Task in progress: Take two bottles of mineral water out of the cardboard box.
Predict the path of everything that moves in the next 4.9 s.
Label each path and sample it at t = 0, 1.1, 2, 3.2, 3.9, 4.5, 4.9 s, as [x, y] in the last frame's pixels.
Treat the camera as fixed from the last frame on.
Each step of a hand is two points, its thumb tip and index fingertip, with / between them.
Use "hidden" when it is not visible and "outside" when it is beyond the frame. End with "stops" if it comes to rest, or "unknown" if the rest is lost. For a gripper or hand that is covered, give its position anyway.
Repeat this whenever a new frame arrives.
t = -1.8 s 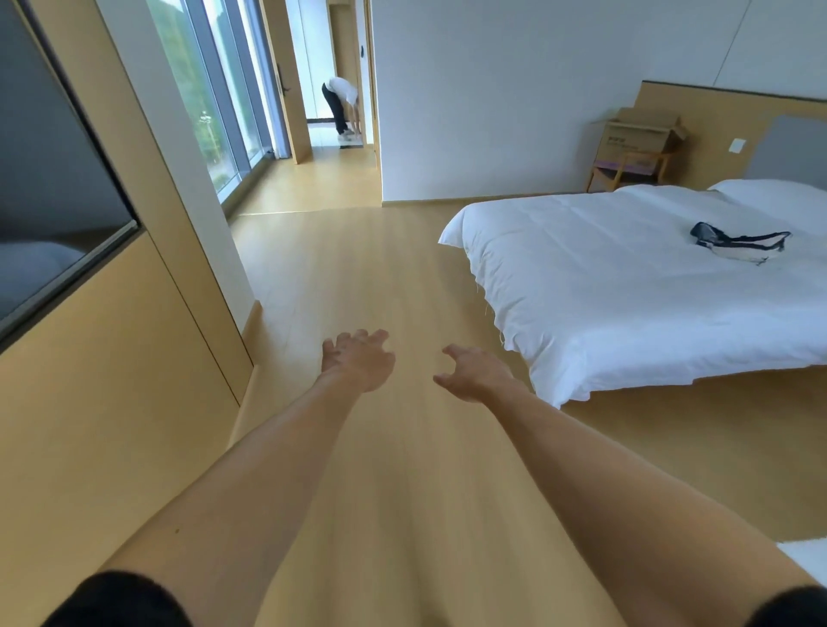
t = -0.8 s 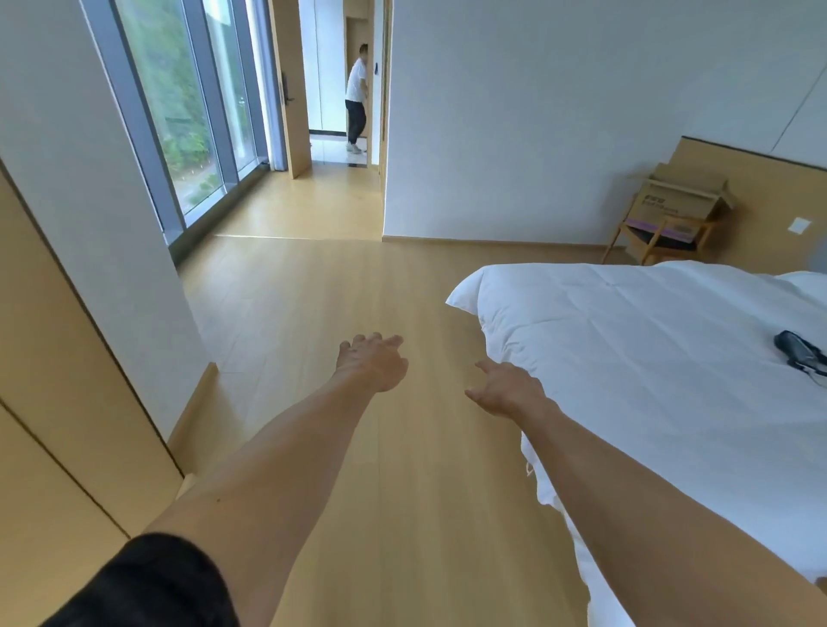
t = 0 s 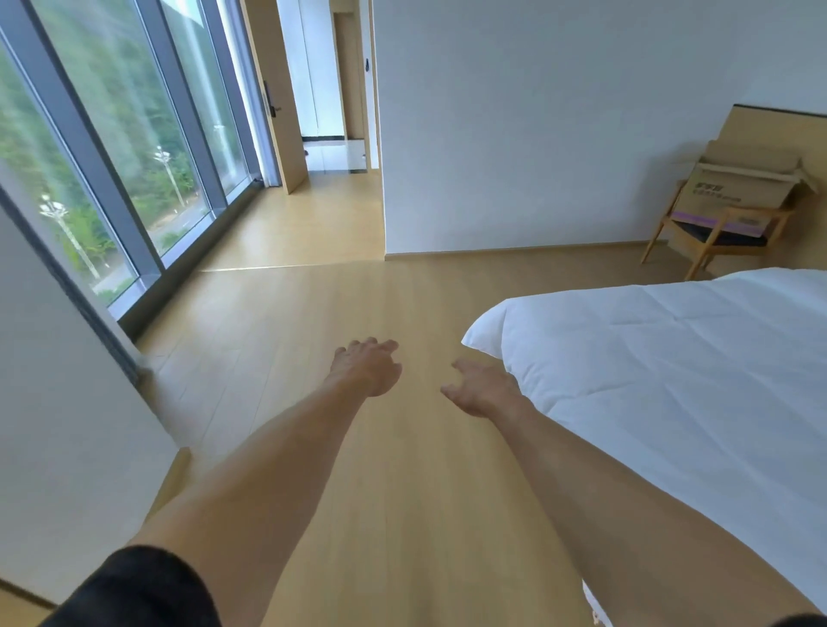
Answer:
left hand: [399, 360]/[393, 340] [390, 221]/[388, 217] [426, 178]/[424, 176] [542, 160]/[545, 162] [623, 154]/[627, 156] [698, 158]/[704, 159] [728, 157]/[733, 159]
right hand: [443, 381]/[455, 361] [425, 235]/[435, 234] [443, 188]/[451, 189] [551, 170]/[563, 172] [631, 168]/[640, 172] [706, 160]/[720, 163] [738, 157]/[748, 162]

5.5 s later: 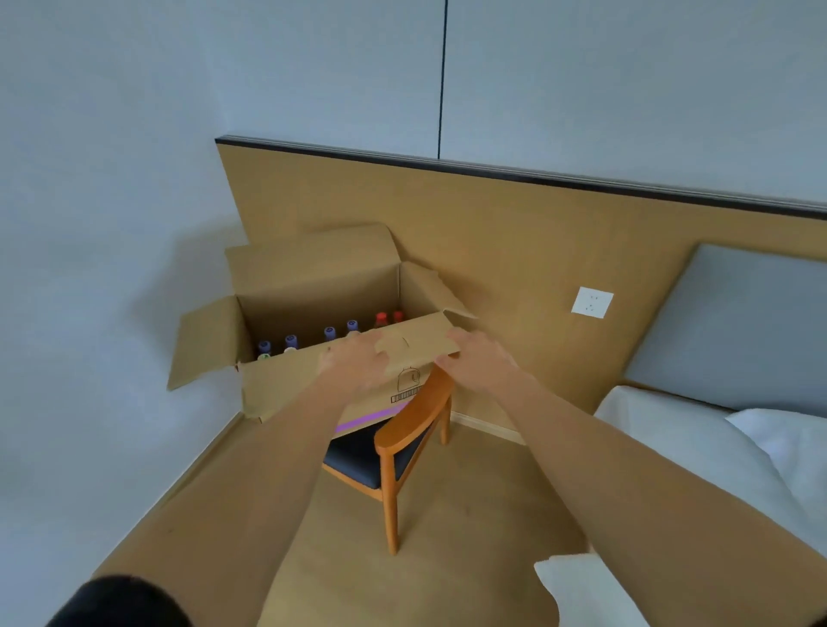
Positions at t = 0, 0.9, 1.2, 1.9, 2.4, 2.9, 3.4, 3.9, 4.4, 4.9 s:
red-capped water bottle with red and white label: [381, 321] [381, 321] [381, 321] [382, 321] [369, 327] [348, 340] [352, 352] [350, 329] [319, 275] [302, 268]
smaller red-capped water bottle with red label: [398, 318] [398, 318] [398, 318] [393, 316] [393, 324] [390, 335] [389, 336] [379, 319] [357, 278] [338, 271]
left hand: [380, 353]/[378, 335] [350, 292]/[344, 287] [351, 303]/[345, 299] [385, 320]/[379, 317] [366, 326]/[362, 324] [346, 341]/[344, 338] [350, 356]/[352, 345] [354, 330]/[346, 325] [317, 249]/[324, 268] [308, 256]/[305, 264]
right hand: [436, 355]/[447, 337] [395, 283]/[399, 274] [388, 298]/[392, 290] [396, 321]/[396, 306] [398, 323]/[394, 317] [391, 332]/[385, 330] [384, 340]/[385, 331] [379, 315]/[380, 310] [346, 253]/[346, 268] [322, 236]/[321, 262]

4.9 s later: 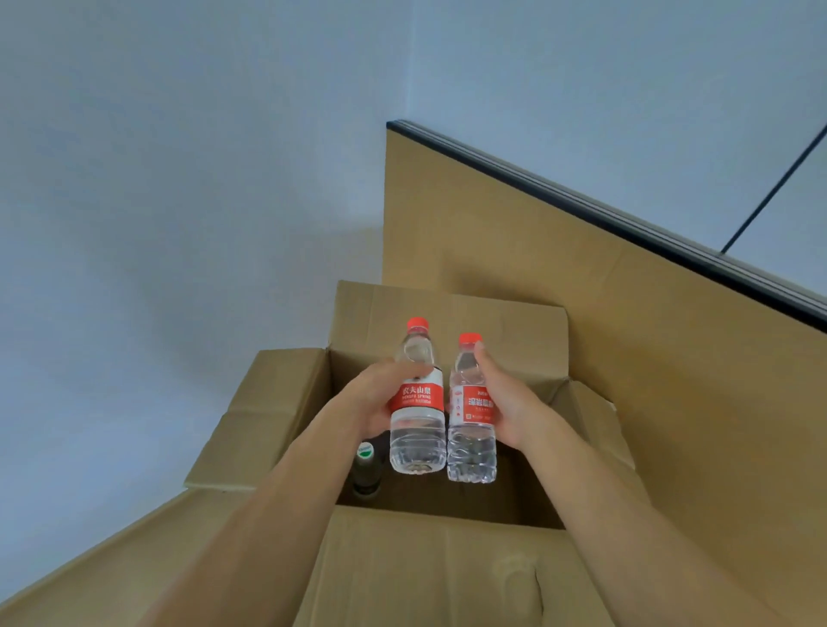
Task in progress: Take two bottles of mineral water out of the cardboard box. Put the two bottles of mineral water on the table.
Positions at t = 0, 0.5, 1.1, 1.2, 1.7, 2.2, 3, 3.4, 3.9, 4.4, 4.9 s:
red-capped water bottle with red and white label: [417, 398] [378, 373] [252, 469] [197, 519] hidden hidden hidden hidden hidden hidden hidden
smaller red-capped water bottle with red label: [472, 410] [428, 373] [316, 427] [272, 463] outside hidden hidden hidden hidden hidden hidden
left hand: [434, 374]/[427, 373] [396, 347]/[373, 346] [263, 445]/[244, 440] [206, 491]/[191, 483] unknown
right hand: [469, 343]/[452, 374] [409, 324]/[400, 343] [274, 381]/[263, 418] [212, 431]/[213, 459] unknown

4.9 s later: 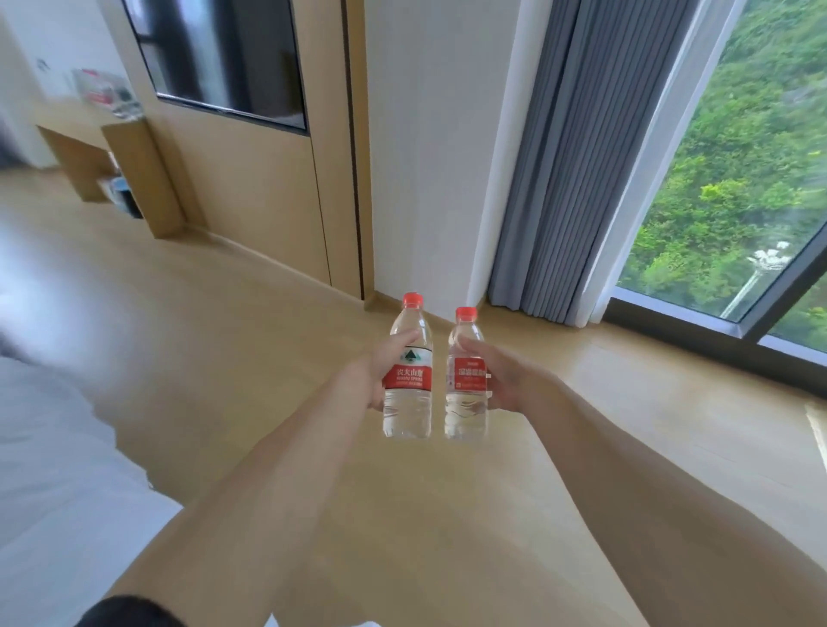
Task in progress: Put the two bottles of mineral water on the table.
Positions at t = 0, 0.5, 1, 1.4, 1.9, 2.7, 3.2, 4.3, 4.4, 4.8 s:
red-capped water bottle with red and white label: [408, 368] [366, 281] [281, 219] [235, 199] [203, 165] [129, 148] [91, 137] [19, 119] [10, 115] outside
smaller red-capped water bottle with red label: [467, 376] [408, 281] [315, 220] [266, 198] [228, 166] [156, 149] [117, 137] [39, 115] [32, 113] [16, 108]
left hand: [426, 334]/[428, 364] [377, 246]/[377, 274] [286, 191]/[290, 213] [237, 172]/[242, 192] [203, 140]/[209, 163] [129, 131]/[134, 147] [89, 119]/[94, 136] [12, 100]/[24, 119] [4, 97]/[15, 115] outside/[0, 109]
right hand: [454, 341]/[448, 362] [392, 254]/[394, 273] [299, 199]/[303, 218] [252, 182]/[255, 195] [211, 151]/[216, 165] [140, 135]/[147, 148] [101, 124]/[108, 135] [23, 102]/[31, 114] [16, 100]/[24, 111] [1, 95]/[11, 107]

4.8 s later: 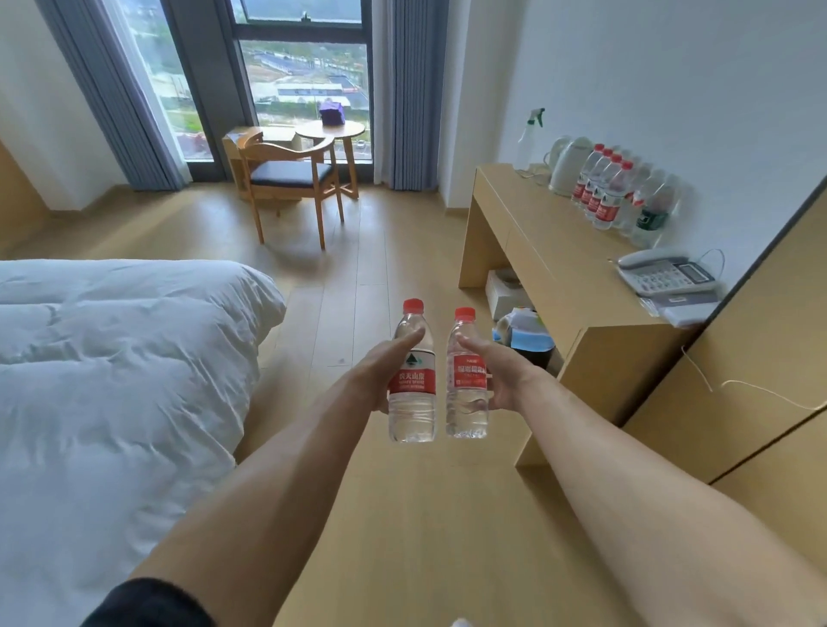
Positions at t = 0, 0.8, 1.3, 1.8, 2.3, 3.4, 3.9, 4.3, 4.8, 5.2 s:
red-capped water bottle with red and white label: [412, 374] [430, 230] [466, 205] [481, 175] [521, 183] [592, 191] [596, 194] [600, 196] [610, 202] [609, 204]
smaller red-capped water bottle with red label: [467, 375] [462, 234] [490, 213] [498, 184] [535, 189] [601, 206] [603, 203] [609, 214] [616, 213] [616, 216]
left hand: [430, 330]/[428, 360] [445, 200]/[438, 226] [481, 180]/[478, 201] [496, 155]/[493, 174] [538, 163]/[532, 184] [608, 177]/[613, 192] [601, 194]/[606, 192] [603, 197]/[611, 191] [610, 202]/[620, 200] [609, 202]/[621, 199]
right hand: [453, 337]/[456, 353] [455, 210]/[454, 224] [486, 190]/[481, 206] [499, 165]/[495, 179] [538, 170]/[534, 184] [608, 193]/[618, 201] [603, 198]/[620, 196] [605, 209]/[621, 210] [613, 209]/[624, 208] [614, 210]/[630, 211]

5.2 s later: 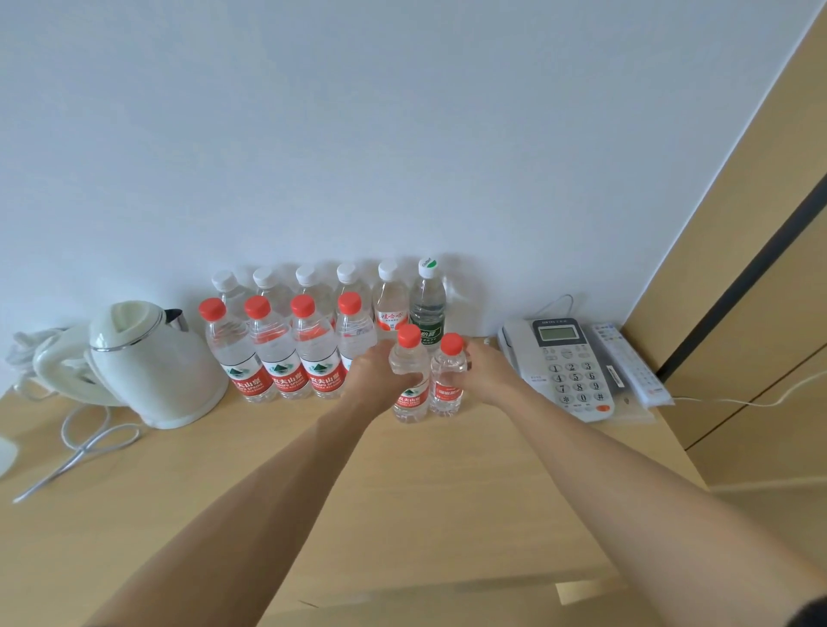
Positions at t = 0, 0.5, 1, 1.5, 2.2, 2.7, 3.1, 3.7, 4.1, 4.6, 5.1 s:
red-capped water bottle with red and white label: [410, 375] [408, 375] [400, 352] stops
smaller red-capped water bottle with red label: [448, 378] [447, 376] [449, 376] [446, 375] [439, 356] stops
left hand: [420, 377]/[399, 347] [416, 347]/[410, 333] [409, 315]/[393, 300] [403, 316]/[391, 303] [406, 321]/[390, 307] [405, 321]/[390, 306] [406, 319]/[391, 303] [402, 320]/[390, 305] [406, 322]/[388, 305] [397, 292]/[380, 277] [330, 269]/[318, 257]
right hand: [435, 376]/[442, 351] [443, 370]/[449, 352] [447, 370]/[455, 353] [439, 372]/[448, 350] [437, 351]/[443, 328] [432, 349]/[441, 327] [432, 349]/[445, 330] [435, 353]/[442, 331] [440, 349]/[441, 317] [434, 317]/[448, 300] [427, 316]/[426, 289]

